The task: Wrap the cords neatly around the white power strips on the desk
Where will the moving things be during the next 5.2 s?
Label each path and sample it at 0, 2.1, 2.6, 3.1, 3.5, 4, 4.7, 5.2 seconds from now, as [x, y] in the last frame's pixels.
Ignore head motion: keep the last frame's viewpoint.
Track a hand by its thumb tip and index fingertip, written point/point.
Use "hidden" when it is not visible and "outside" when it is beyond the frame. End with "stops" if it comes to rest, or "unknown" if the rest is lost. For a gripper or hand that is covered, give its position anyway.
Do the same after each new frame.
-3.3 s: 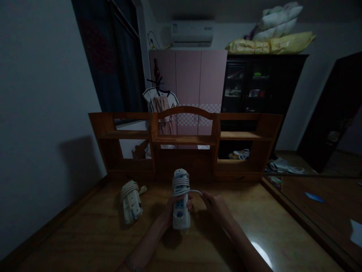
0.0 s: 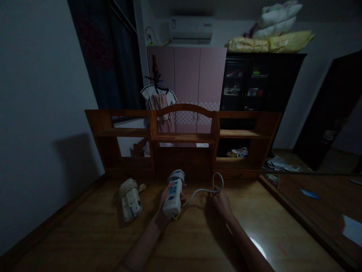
white power strip with blue sockets and grey cord: [174, 194] [191, 187] [183, 193] [192, 182] [194, 183] [184, 192] [195, 180] [186, 191]
right hand: [212, 194]/[210, 191] [195, 197]/[194, 186] [193, 207]/[190, 189] [201, 196]/[201, 181] [202, 195]/[201, 180] [196, 204]/[192, 188] [204, 194]/[204, 179] [196, 204]/[195, 187]

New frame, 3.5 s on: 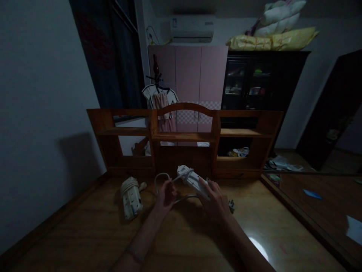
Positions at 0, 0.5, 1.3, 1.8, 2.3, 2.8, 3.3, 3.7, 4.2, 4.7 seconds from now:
white power strip with blue sockets and grey cord: [194, 181] [185, 190] [195, 178] [187, 189] [200, 176] [195, 181] [190, 181] [201, 176] [206, 176] [212, 179]
left hand: [171, 181]/[171, 183] [148, 179]/[155, 172] [179, 183]/[184, 192] [163, 177]/[164, 180] [167, 184]/[165, 177] [177, 183]/[178, 185] [159, 179]/[163, 181] [169, 184]/[171, 180] [176, 188]/[180, 185] [174, 182]/[175, 186]
right hand: [202, 193]/[201, 179] [196, 202]/[193, 187] [204, 192]/[205, 177] [197, 202]/[195, 185] [207, 191]/[210, 175] [202, 194]/[204, 178] [200, 195]/[200, 180] [206, 188]/[210, 176] [215, 181]/[210, 181] [218, 184]/[212, 183]

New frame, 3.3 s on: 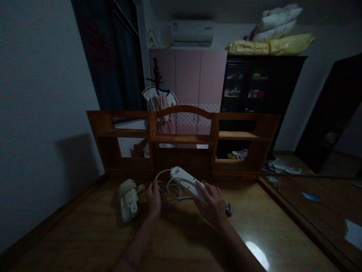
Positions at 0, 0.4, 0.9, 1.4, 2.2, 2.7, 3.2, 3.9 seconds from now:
white power strip with blue sockets and grey cord: [188, 184] [199, 179] [205, 179] [210, 182] [209, 184] [208, 183] [206, 180] [203, 179]
left hand: [157, 182]/[161, 183] [167, 186]/[169, 182] [174, 191]/[178, 187] [172, 185]/[173, 188] [177, 186]/[172, 195] [176, 186]/[170, 195] [177, 186]/[170, 196] [181, 190]/[182, 184]
right hand: [198, 198]/[198, 183] [204, 191]/[208, 179] [213, 184]/[208, 183] [216, 186]/[210, 185] [215, 187]/[209, 186] [214, 187]/[208, 187] [214, 184]/[207, 186] [205, 189]/[211, 180]

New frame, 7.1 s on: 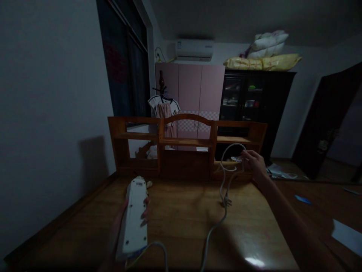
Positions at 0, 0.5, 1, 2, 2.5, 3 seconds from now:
white power strip with blue sockets and grey cord: [135, 217] [144, 158] [172, 190] [208, 179] [178, 173] [172, 179]
right hand: [244, 151]/[243, 154] [263, 136]/[262, 138] [251, 151]/[251, 153] [257, 143]/[256, 146] [278, 164]/[280, 168] [264, 171]/[266, 175]

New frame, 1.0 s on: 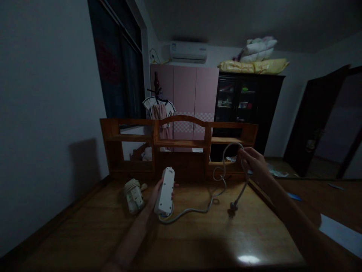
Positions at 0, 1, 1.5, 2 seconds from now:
white power strip with blue sockets and grey cord: [166, 192] [201, 180] [172, 174] [166, 181]
left hand: [166, 179]/[176, 181] [202, 177]/[208, 169] [175, 169]/[179, 165] [169, 172]/[174, 174]
right hand: [242, 151]/[242, 153] [247, 144]/[246, 146] [267, 163]/[269, 167] [255, 170]/[257, 173]

